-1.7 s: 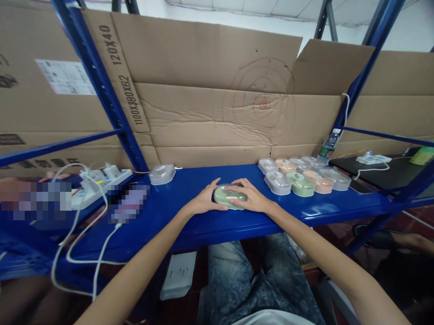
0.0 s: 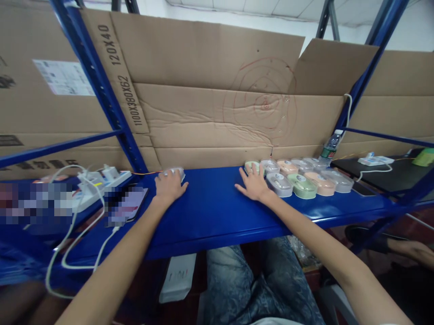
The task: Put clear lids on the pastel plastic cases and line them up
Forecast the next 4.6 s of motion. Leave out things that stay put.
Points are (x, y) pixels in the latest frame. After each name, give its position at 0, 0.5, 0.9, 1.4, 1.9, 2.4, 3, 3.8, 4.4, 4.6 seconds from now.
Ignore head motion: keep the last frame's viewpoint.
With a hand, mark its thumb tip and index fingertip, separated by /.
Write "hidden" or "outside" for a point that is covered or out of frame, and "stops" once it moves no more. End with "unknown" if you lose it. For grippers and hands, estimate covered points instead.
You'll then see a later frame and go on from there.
grey plastic case with cream base: (172, 175) (232, 201) (232, 204) (229, 205) (229, 207) (231, 207) (231, 207) (230, 202) stops
grey slotted insert: hidden (230, 201) (231, 201) (230, 201) (229, 202) (236, 183) (230, 202) (231, 198) stops
clear oval lid: hidden (230, 196) (231, 196) (233, 179) (235, 181) (235, 181) (235, 181) (237, 175) (229, 197) (228, 196)
left hand: (187, 183)/(177, 175) (232, 213)/(233, 191) (230, 216)/(222, 178) (230, 219)/(228, 189) (228, 219)/(223, 182) (229, 219)/(220, 178) (228, 218)/(228, 191) (227, 213)/(221, 183) stops
right hand: (236, 185)/(241, 168) (231, 212)/(227, 188) (235, 197)/(232, 184) (235, 182)/(237, 174) (234, 217)/(227, 196) (245, 188)/(238, 188) (239, 197)/(232, 183) (241, 183)/(239, 172) (234, 209)/(225, 195) (232, 213)/(223, 198)

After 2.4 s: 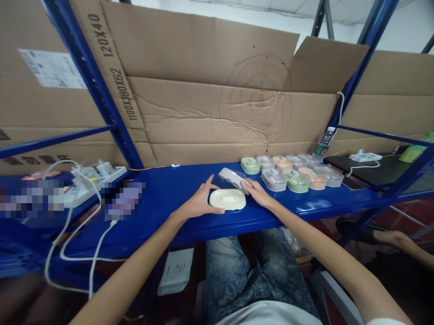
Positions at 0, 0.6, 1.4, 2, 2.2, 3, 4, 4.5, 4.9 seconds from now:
grey plastic case with cream base: (227, 200) (227, 200) (227, 195) (226, 196) (225, 195) (227, 194) (255, 182) (255, 182) (231, 186)
grey slotted insert: (232, 178) (226, 196) (227, 192) (226, 194) (225, 193) (227, 193) hidden hidden hidden
clear oval lid: (231, 176) (231, 176) (234, 170) (225, 191) (225, 190) (227, 190) hidden hidden hidden
grey plastic case with clear lid: (274, 180) (274, 180) (274, 180) (274, 180) (274, 180) (274, 180) (274, 180) (277, 177) (255, 184)
left hand: (225, 212)/(217, 173) (224, 211)/(225, 185) (223, 207)/(218, 178) (222, 207)/(217, 179) (223, 208)/(218, 179) (224, 206)/(220, 179) (223, 205)/(220, 184) (224, 203)/(222, 184) (234, 199)/(232, 183)
right hand: (241, 182)/(234, 182) (235, 191)/(228, 178) (237, 178)/(235, 167) (230, 203)/(221, 189) (228, 206)/(220, 192) (228, 201)/(225, 186) (251, 188)/(256, 175) (255, 191)/(260, 173) (230, 201)/(237, 179)

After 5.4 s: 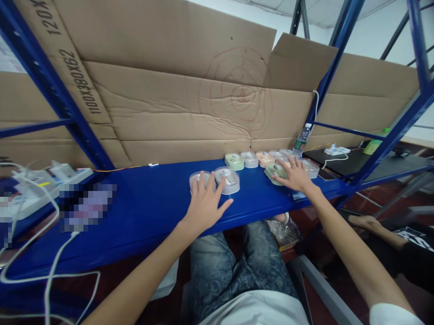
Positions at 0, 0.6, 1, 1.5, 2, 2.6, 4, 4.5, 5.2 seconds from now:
grey plastic case with cream base: (201, 183) (169, 184) (193, 166) (198, 163) stops
grey plastic case with clear lid: (227, 180) (197, 178) (214, 164) (219, 162) stops
green plastic case with clear lid: (275, 173) (229, 190) (220, 194) (218, 196) (171, 187) (145, 188) (156, 169) stops
peach plastic case with clear lid: (292, 170) (251, 182) (243, 185) (242, 185) (199, 185) (181, 181) (181, 166) stops
grey plastic case with clear lid: (311, 168) (311, 168) (311, 168) (311, 168) (311, 168) (302, 166) (227, 189) (165, 195) (133, 171)
left hand: (232, 200)/(227, 179) (203, 195)/(198, 177) (215, 168)/(216, 162) (219, 161)/(219, 155) (179, 190)/(183, 180) (178, 196)/(171, 180) (179, 170)/(176, 159) (172, 204)/(173, 189) (156, 170)/(147, 163)
right hand: (272, 177)/(277, 160) (227, 203)/(234, 181) (216, 208)/(223, 183) (214, 211)/(222, 185) (161, 215)/(178, 181) (288, 172)/(298, 157) (227, 205)/(226, 186) (190, 218)/(190, 190) (197, 221)/(198, 201)

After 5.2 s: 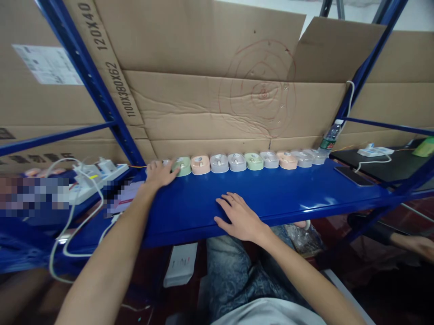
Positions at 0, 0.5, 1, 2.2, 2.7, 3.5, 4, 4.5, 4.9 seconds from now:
grey plastic case with cream base: (315, 157) (315, 157) (314, 156) (310, 172) (240, 190) (241, 192) (245, 184) (242, 188) (246, 190)
grey slotted insert: hidden hidden hidden hidden (239, 191) (240, 189) (243, 183) (241, 184) (255, 175)
clear oval lid: hidden hidden hidden hidden (242, 180) (265, 170) (280, 173) stops
left hand: (178, 167)/(171, 161) (177, 166)/(174, 161) (182, 166)/(177, 160) (209, 168)/(208, 157) (234, 183)/(241, 177) (241, 206)/(232, 170) (243, 201)/(239, 168) (242, 200)/(236, 172) (241, 199)/(238, 174)
right hand: (215, 219)/(216, 200) (242, 204)/(239, 185) (304, 167)/(310, 152) (305, 179)/(308, 172) (233, 206)/(233, 184) (261, 178)/(264, 165) (252, 188)/(252, 168) (239, 188)/(239, 179) (257, 177)/(259, 172)

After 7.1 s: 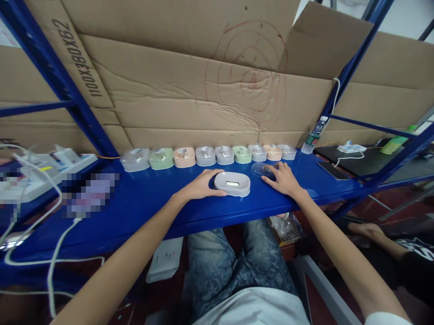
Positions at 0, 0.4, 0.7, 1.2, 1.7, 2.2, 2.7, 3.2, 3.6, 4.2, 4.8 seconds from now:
grey plastic case with cream base: (232, 184) (233, 184) (230, 182) (231, 183) (231, 184) (230, 183) (225, 181) (224, 183) (245, 182) (311, 169) (318, 168)
clear oval lid: (263, 169) (252, 170) (230, 178) (230, 180) (231, 181) (230, 182) hidden hidden hidden hidden hidden
left hand: (226, 195)/(225, 172) (229, 194)/(224, 167) (228, 194)/(223, 164) (228, 195)/(224, 166) (228, 194)/(227, 167) (228, 194)/(226, 166) (228, 186)/(230, 167) (226, 182)/(228, 174) (239, 181)/(243, 165) (208, 163)/(210, 162) (209, 164)/(209, 165)
right hand: (262, 177)/(264, 167) (251, 177)/(251, 165) (229, 192)/(226, 174) (230, 190)/(226, 174) (230, 192)/(224, 176) (230, 191)/(225, 174) (227, 181)/(223, 171) (237, 181)/(232, 174) (240, 194)/(242, 174) (308, 174)/(317, 165) (314, 170)/(323, 162)

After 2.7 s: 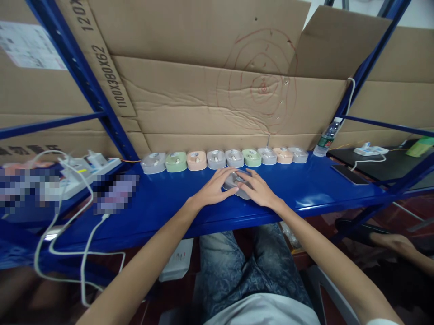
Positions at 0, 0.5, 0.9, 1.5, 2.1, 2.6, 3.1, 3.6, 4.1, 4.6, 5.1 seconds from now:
grey plastic case with cream base: (237, 184) (236, 185) (257, 185) (326, 172) (333, 171) (341, 174) stops
grey plastic case with cream base: (298, 155) (298, 155) (298, 155) (298, 155) (298, 155) (299, 154) (288, 176) (239, 195) stops
grey slotted insert: hidden hidden hidden hidden hidden hidden (285, 177) (238, 195) (237, 191) (235, 192) (266, 161)
clear oval lid: hidden hidden hidden hidden hidden hidden (285, 174) (239, 191) (264, 173) stops
left hand: (239, 188)/(241, 170) (237, 185)/(239, 177) (250, 184)/(254, 168) (220, 166)/(221, 165) (220, 167)/(221, 168) (219, 169)/(220, 171) (233, 178)/(232, 171) (237, 211)/(231, 173) (237, 209)/(231, 177) (234, 209)/(229, 177) (236, 209)/(230, 184)
right hand: (238, 184)/(234, 174) (248, 184)/(243, 177) (251, 197)/(253, 177) (323, 178)/(332, 168) (329, 174)/(339, 165) (294, 163)/(300, 156) (286, 185)/(292, 178) (240, 209)/(233, 182) (264, 180)/(264, 166) (236, 209)/(229, 189) (274, 155)/(263, 160)

